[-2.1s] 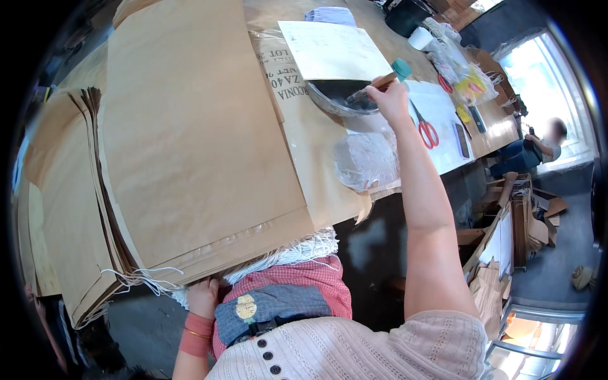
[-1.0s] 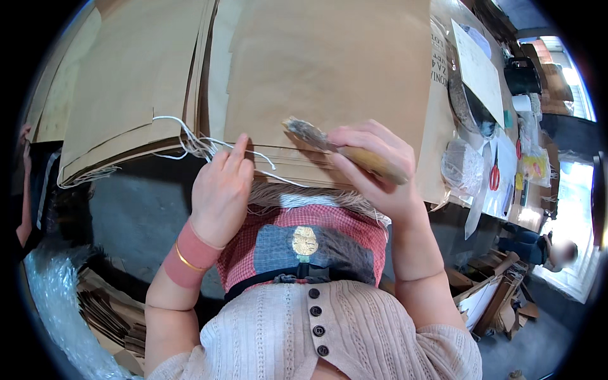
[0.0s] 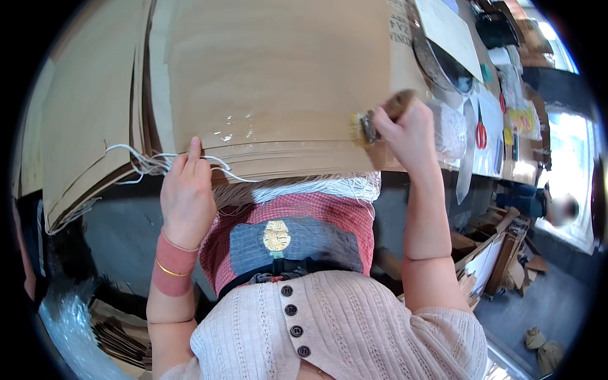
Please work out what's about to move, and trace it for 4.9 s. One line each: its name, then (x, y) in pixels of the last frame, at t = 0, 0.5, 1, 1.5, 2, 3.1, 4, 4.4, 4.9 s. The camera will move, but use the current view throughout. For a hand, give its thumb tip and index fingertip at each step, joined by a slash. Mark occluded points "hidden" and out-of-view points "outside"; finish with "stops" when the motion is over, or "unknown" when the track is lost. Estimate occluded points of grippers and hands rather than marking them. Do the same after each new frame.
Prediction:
wooden-handled glue brush: (382, 116) (461, 134) (456, 141) stops
brown kraft paper bag: (277, 62) (277, 62) (277, 62) (277, 62) (277, 62) (280, 50) (277, 36) (274, 39) (274, 46)
white string: hidden (277, 197) (304, 169) (294, 118) (307, 121) (287, 118) hidden hidden hidden
left hand: (202, 177)/(201, 170) (220, 226)/(216, 229) (168, 186)/(165, 185) (190, 125)/(187, 117) (197, 144)/(215, 126) (227, 127)/(215, 105) (243, 149)/(227, 102) (235, 144)/(221, 102) (230, 108)/(198, 105)
right hand: (378, 110)/(385, 107) (451, 150)/(452, 137) (396, 170)/(391, 162) (370, 125)/(378, 121) (372, 132)/(391, 137) (343, 113)/(357, 88) (376, 117)/(385, 105) stops

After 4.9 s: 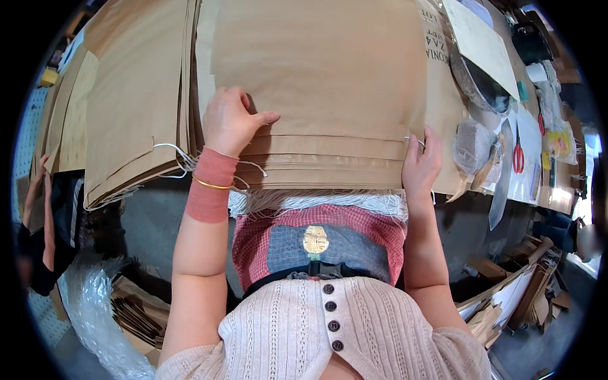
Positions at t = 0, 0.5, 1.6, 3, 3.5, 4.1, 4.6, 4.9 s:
wooden-handled glue brush: (489, 163) (489, 163) (489, 163) (489, 163) (489, 170) (308, 143) (378, 130) (391, 126)
brown kraft paper bag: (318, 62) (319, 62) (318, 67) (136, 89) stops
left hand: (277, 117)/(247, 112) (276, 117)/(243, 106) (262, 119)/(230, 110) (80, 172)/(77, 175) (283, 208)/(283, 205) (244, 202)/(245, 198) (248, 180)/(250, 167) (243, 177)/(245, 164)

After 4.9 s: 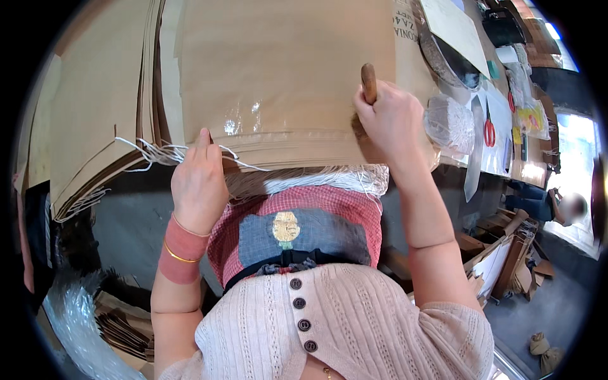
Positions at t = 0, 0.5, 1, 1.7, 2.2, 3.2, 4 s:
wooden-handled glue brush: (367, 99) (350, 106) (483, 118) (461, 125) stops
white string: hidden hidden (272, 183) (313, 115) (304, 112) (299, 114) hidden
left hand: (210, 164)/(211, 151) (212, 159)/(209, 156) (214, 184)/(212, 182) (179, 128)/(179, 126) (198, 120)/(192, 113) (218, 142)/(227, 119) (270, 143)/(249, 96)
right hand: (362, 89)/(376, 98) (325, 101)/(329, 105) (480, 123)/(483, 113) (411, 131)/(409, 124) (383, 123)/(392, 120) (374, 122)/(376, 117) (299, 138)/(312, 96)

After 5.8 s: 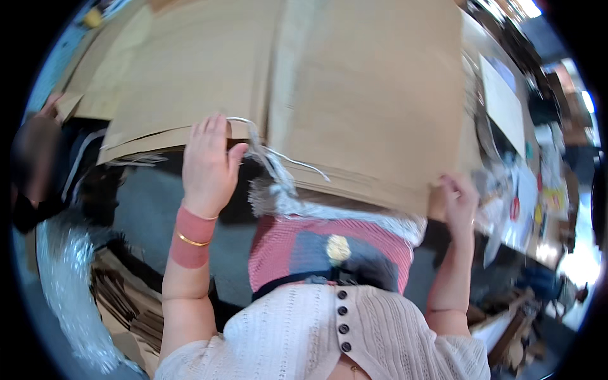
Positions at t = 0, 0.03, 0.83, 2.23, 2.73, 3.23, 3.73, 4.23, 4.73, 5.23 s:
wooden-handled glue brush: (489, 197) (489, 197) (525, 155) (386, 169) (360, 160) (446, 173) (502, 197) (501, 202) stops
white string: hidden hidden hidden hidden hidden hidden (367, 231) (397, 184) (376, 163) (382, 166)
left hand: (244, 150)/(227, 126) (256, 157)/(243, 131) (290, 213)/(291, 211) (292, 199)/(291, 195) (302, 193)/(302, 190) (291, 191)/(295, 187) (319, 253)/(317, 252) (286, 156)/(286, 155) (292, 144)/(287, 143) (302, 162)/(319, 150)
right hand: (446, 190)/(445, 176) (468, 194)/(469, 179) (520, 149)/(519, 154) (373, 177)/(375, 163) (359, 164)/(363, 159) (442, 168)/(446, 169) (487, 210)/(488, 198) (459, 209)/(458, 204) (433, 184)/(438, 182) (435, 183)/(440, 179)

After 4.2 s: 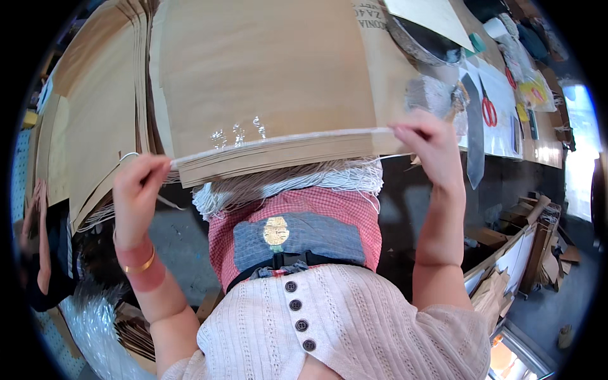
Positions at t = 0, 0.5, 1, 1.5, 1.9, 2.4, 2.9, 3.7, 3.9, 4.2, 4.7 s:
wooden-handled glue brush: (455, 104) (455, 104) (455, 104) (455, 104) (455, 104) (455, 104) (455, 104) (455, 104) (455, 104) (456, 106) (409, 131)
brown kraft paper bag: (264, 65) (264, 65) (264, 65) (259, 65) (253, 64) (262, 46) (257, 46) (92, 111) (99, 109) stops
white string: (280, 139) (279, 125) (281, 126) hidden hidden hidden hidden hidden hidden hidden hidden
left hand: (166, 166)/(167, 165) (195, 147)/(192, 148) (204, 159)/(213, 141) (204, 137)/(197, 134) (243, 159)/(209, 124) (204, 150)/(187, 129) (197, 157)/(198, 154) (75, 219)/(77, 220) (67, 209)/(61, 211) (220, 217)/(220, 216) (237, 207)/(235, 206)
right hand: (392, 134)/(389, 128) (362, 118)/(368, 114) (360, 116)/(361, 110) (347, 108)/(352, 100) (300, 141)/(319, 100) (364, 111)/(378, 99) (395, 129)/(388, 108) (144, 136)/(139, 128) (194, 173)/(184, 162) (456, 124)/(448, 102) (425, 123)/(423, 120)

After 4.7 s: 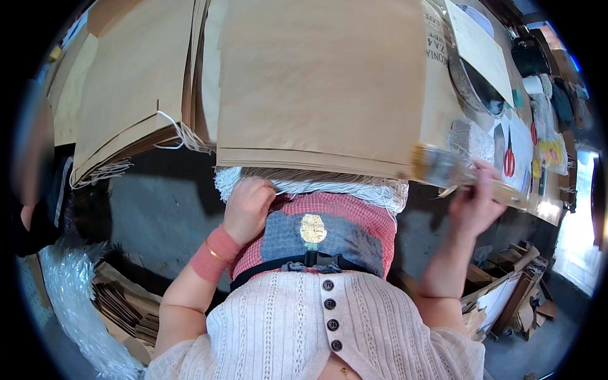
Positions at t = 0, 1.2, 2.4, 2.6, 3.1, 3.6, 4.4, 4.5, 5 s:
wooden-handled glue brush: (465, 173) (314, 134) (480, 140) stops
white string: hidden hidden (332, 229) (312, 206) (340, 165) (334, 134) hidden hidden hidden
left hand: (272, 196)/(270, 195) (245, 165)/(248, 161) (274, 272)/(264, 268) (191, 259)/(179, 252) (193, 159)/(193, 156) (236, 128)/(234, 125) (253, 119)/(246, 116) (252, 118)/(244, 110) (277, 152)/(244, 103)
right hand: (474, 168)/(473, 165) (304, 122)/(312, 122) (373, 210)/(367, 192) (394, 211)/(393, 195) (426, 184)/(425, 176) (408, 152)/(415, 149) (396, 133)/(399, 133) (398, 132)/(403, 127) (387, 145)/(420, 126)

